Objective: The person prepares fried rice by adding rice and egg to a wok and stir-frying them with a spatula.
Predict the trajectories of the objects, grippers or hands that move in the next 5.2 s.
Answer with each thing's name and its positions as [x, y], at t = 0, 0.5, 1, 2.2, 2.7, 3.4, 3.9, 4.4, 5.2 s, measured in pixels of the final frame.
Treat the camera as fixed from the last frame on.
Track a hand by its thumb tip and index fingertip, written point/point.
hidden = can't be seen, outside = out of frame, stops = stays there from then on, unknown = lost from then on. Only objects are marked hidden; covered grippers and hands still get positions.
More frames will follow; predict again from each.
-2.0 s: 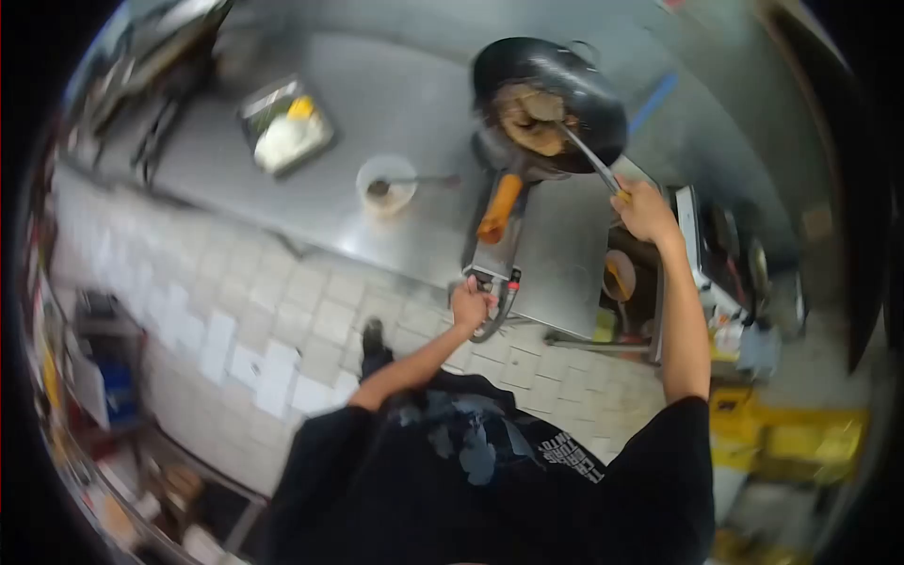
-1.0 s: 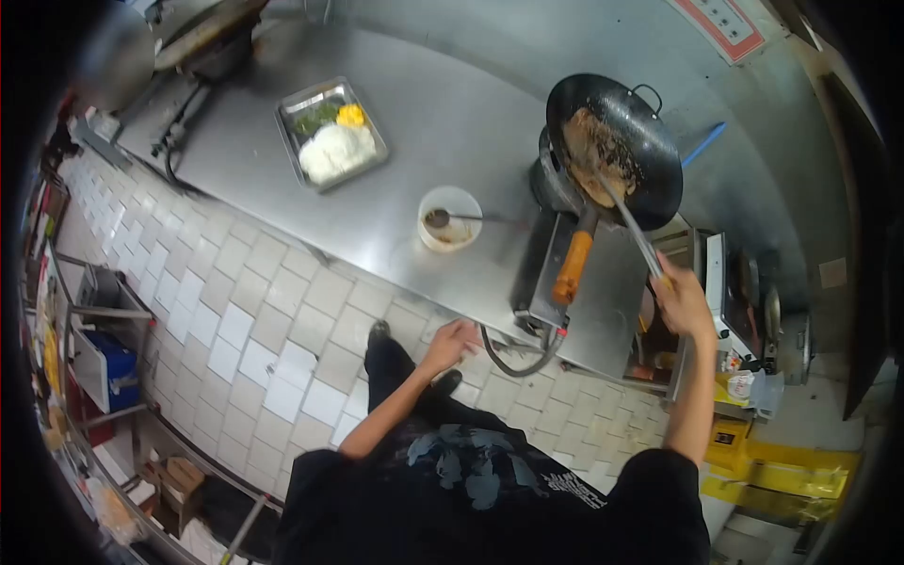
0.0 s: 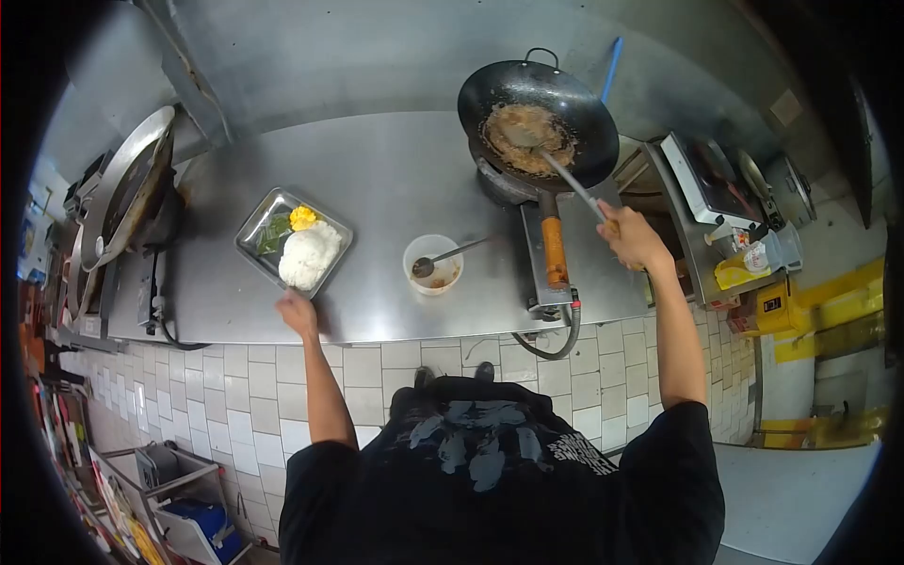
long metal spatula: [568, 177] [595, 199] [571, 181] [614, 188] [597, 190] [597, 190] [599, 190] [573, 163] [586, 173]
rectangular steel tray: [294, 242] [295, 242] [300, 249] [319, 251] [319, 251] [319, 251] [319, 251] [319, 251] [285, 259]
mound of white rice: [308, 256] [310, 255] [313, 269] [324, 268] [324, 268] [324, 268] [324, 268] [324, 268] [287, 295]
left hand: [287, 293]/[285, 299] [284, 278]/[287, 289] [282, 290]/[284, 295] [562, 314]/[560, 312] [554, 319]/[550, 323] [556, 318]/[552, 325] [555, 316]/[551, 325] [350, 330]/[365, 327] [258, 327]/[257, 332]
right hand: [610, 240]/[609, 219] [643, 247]/[643, 224] [627, 236]/[619, 205] [666, 222]/[656, 201] [661, 223]/[650, 202] [656, 223]/[651, 202] [657, 225]/[650, 202] [625, 207]/[615, 184] [637, 223]/[629, 196]

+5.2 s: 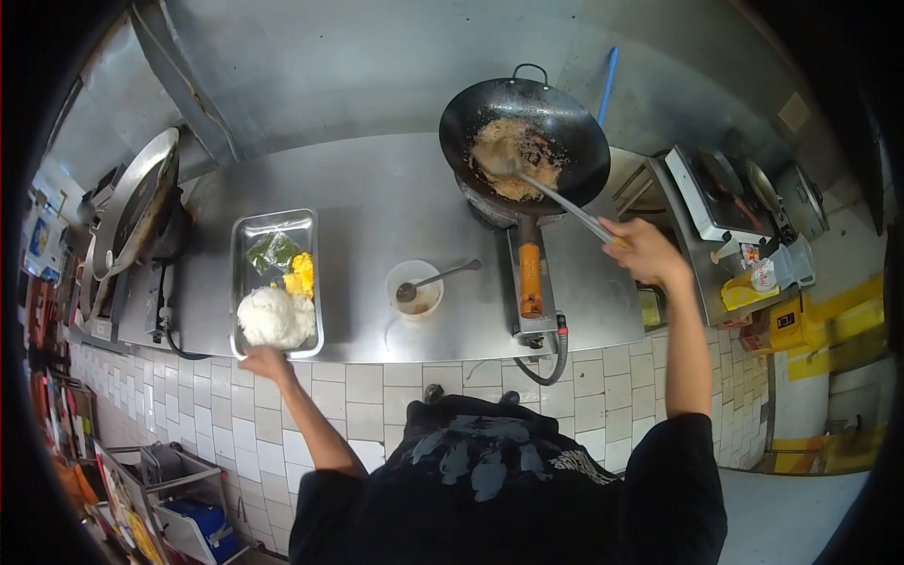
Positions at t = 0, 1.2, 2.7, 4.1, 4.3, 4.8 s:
long metal spatula: [559, 201] [598, 203] [480, 256] [614, 148] [622, 137] [616, 163]
rectangular steel tray: [277, 282] [364, 274] [396, 302] [497, 146] [472, 143] [351, 218]
mound of white rice: [275, 318] [349, 309] [352, 317] [480, 93] [489, 71] [526, 138]
left hand: [248, 346]/[248, 351] [303, 341]/[301, 335] [282, 307]/[271, 301] [402, 118]/[395, 123] [375, 131]/[369, 137] [262, 251]/[265, 252]
right hand: [613, 252]/[607, 223] [641, 259]/[643, 231] [585, 228]/[584, 195] [692, 191]/[720, 218] [693, 187]/[714, 214] [670, 194]/[698, 197]

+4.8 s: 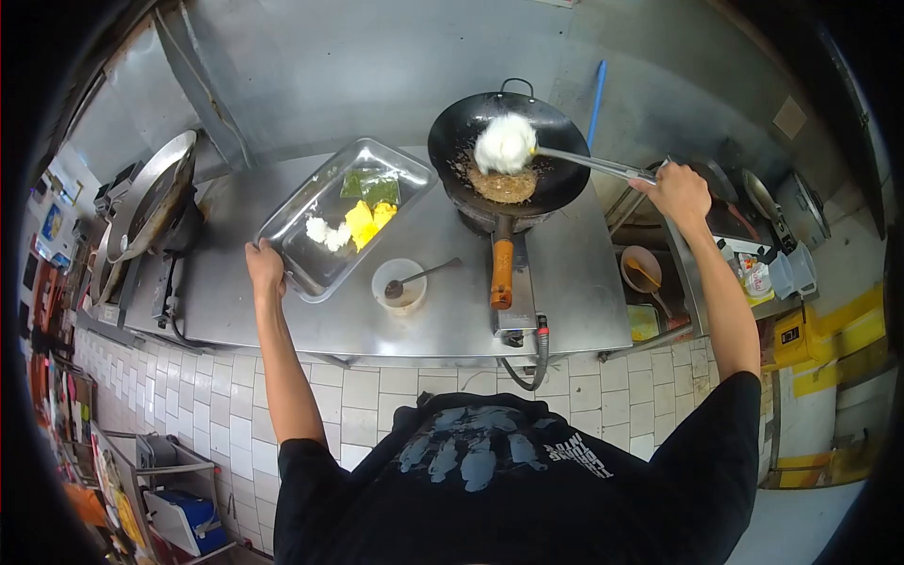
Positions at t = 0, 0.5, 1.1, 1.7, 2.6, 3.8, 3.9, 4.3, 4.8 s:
long metal spatula: [582, 160] [576, 125] [450, 185] [393, 228] [581, 160] [556, 191] [548, 195] [581, 182] [538, 183]
rectangular steel tray: [346, 218] [348, 234] [348, 221] [344, 227] [295, 270] [302, 276] stops
mound of white rice: [506, 144] [504, 169] [504, 169] [504, 169] [504, 169] [484, 168] [490, 168] [486, 172] [490, 162]
left hand: [262, 237]/[266, 240] [261, 261]/[258, 264] [272, 259]/[271, 261] [272, 274]/[271, 278] [255, 321]/[255, 327] [502, 333]/[520, 341] [499, 335]/[517, 342] [498, 338]/[520, 344] [495, 255]/[514, 270]
right hand: [635, 185]/[666, 189] [653, 154]/[682, 178] [541, 102]/[604, 71] [495, 225]/[535, 227] [642, 203]/[649, 184] [631, 197]/[624, 186] [613, 215]/[608, 200] [656, 191]/[651, 176] [585, 202]/[581, 185]

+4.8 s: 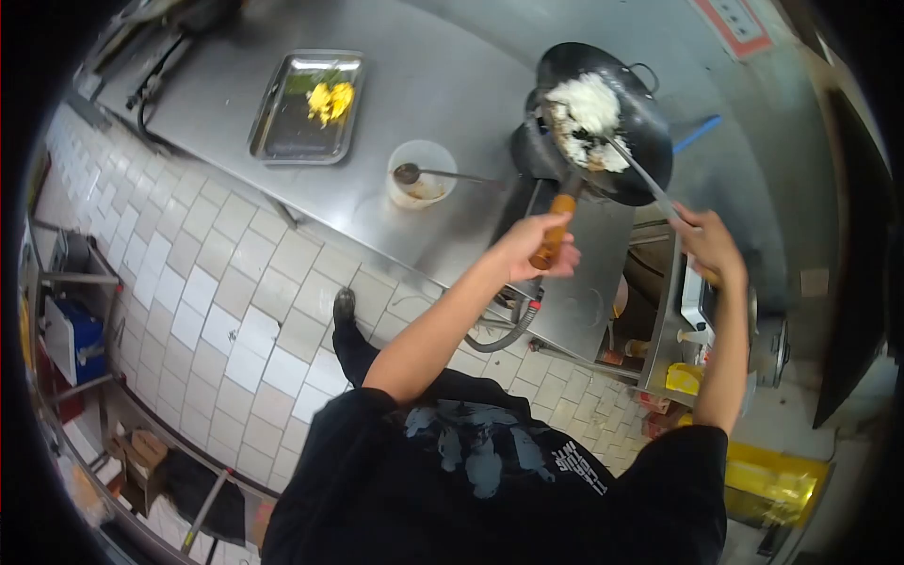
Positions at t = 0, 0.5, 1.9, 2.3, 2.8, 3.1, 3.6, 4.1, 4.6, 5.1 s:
long metal spatula: [643, 174] [663, 212] [714, 214] [723, 222] [654, 163] [654, 161] [693, 176] [693, 180] [717, 212] [708, 163]
mound of white rice: [586, 117] [589, 115] [609, 113] [612, 118] [590, 103] [587, 120] [607, 124] [616, 121] [621, 113] [614, 113]
left hand: [563, 210]/[567, 237] [581, 232]/[572, 236] [588, 216]/[580, 238] [585, 227]/[575, 228] [583, 229]/[571, 228] [583, 228]/[575, 230] [574, 228]/[563, 226] [549, 220]/[545, 220] [549, 216]/[544, 216] [546, 221]/[542, 225]
right hand: [677, 225]/[677, 206] [695, 269]/[693, 247] [761, 265]/[753, 259] [783, 260]/[774, 251] [674, 222]/[676, 212] [676, 220]/[677, 206] [731, 219]/[720, 234] [710, 224]/[696, 235] [752, 245]/[749, 245] [757, 187]/[747, 203]

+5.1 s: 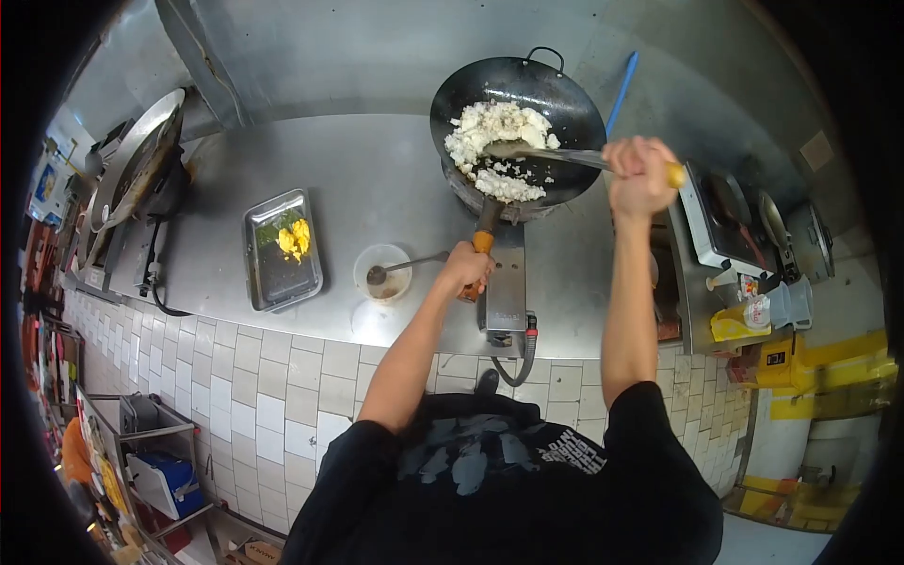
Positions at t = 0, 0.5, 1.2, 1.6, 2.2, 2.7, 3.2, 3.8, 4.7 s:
black wok with wooden handle: [517, 133] [514, 130] [512, 132] [513, 134] [514, 134] [511, 134] [512, 132] [513, 132] [545, 152]
long metal spatula: [572, 155] [558, 217] [579, 174] [569, 171] [578, 175] [579, 160] [585, 200] [566, 205] [625, 229]
mound of white rice: [497, 143] [495, 141] [492, 150] [499, 155] [492, 146] [482, 136] [480, 146] [488, 150] [535, 156]
left hand: [492, 268]/[490, 274] [496, 239]/[491, 249] [503, 257]/[489, 257] [507, 259]/[495, 260] [506, 256]/[492, 259] [506, 257]/[490, 257] [506, 255]/[494, 257] [503, 260]/[490, 261] [519, 300]/[510, 296]
right hand: [640, 140]/[639, 165] [614, 272]/[598, 262] [603, 207]/[599, 186] [614, 206]/[609, 196] [626, 190]/[627, 194] [626, 183]/[618, 173] [620, 224]/[617, 202] [613, 240]/[606, 223] [697, 287]/[683, 264]

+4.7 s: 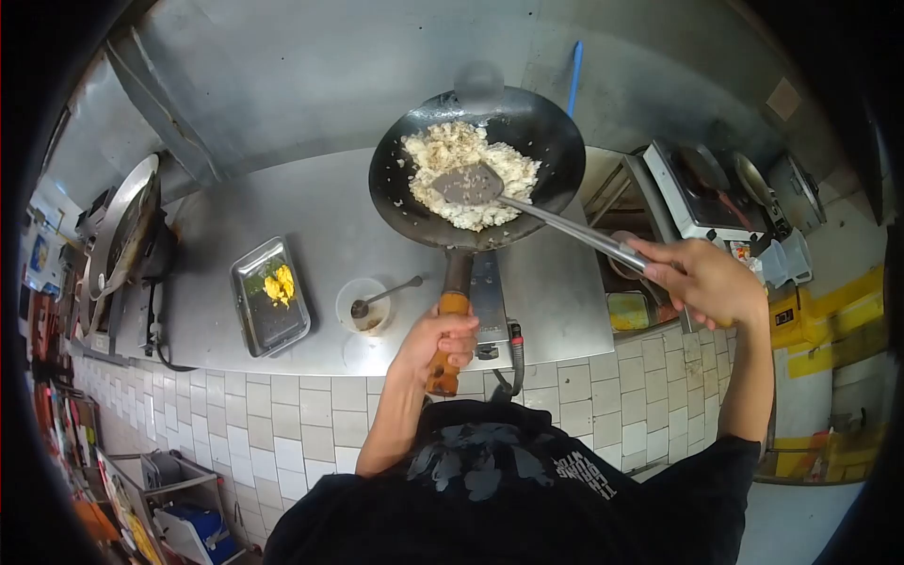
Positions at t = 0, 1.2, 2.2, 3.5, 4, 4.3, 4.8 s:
black wok with wooden handle: [476, 167] [481, 94] [460, 133] stops
long metal spatula: [565, 226] [632, 175] [529, 154] [544, 169] [529, 157] [571, 158] [510, 147]
mound of white rice: [466, 172] [469, 115] [444, 147] [428, 145] [434, 150] [437, 141] [447, 148]
left hand: [474, 314]/[467, 312] [485, 217]/[469, 219] [482, 251]/[469, 246] stops
right hand: [651, 269]/[636, 247] [693, 228]/[687, 192] [571, 168]/[564, 162] [600, 182]/[588, 171] [577, 156]/[570, 155] [630, 152]/[621, 143] [549, 179]/[544, 162]

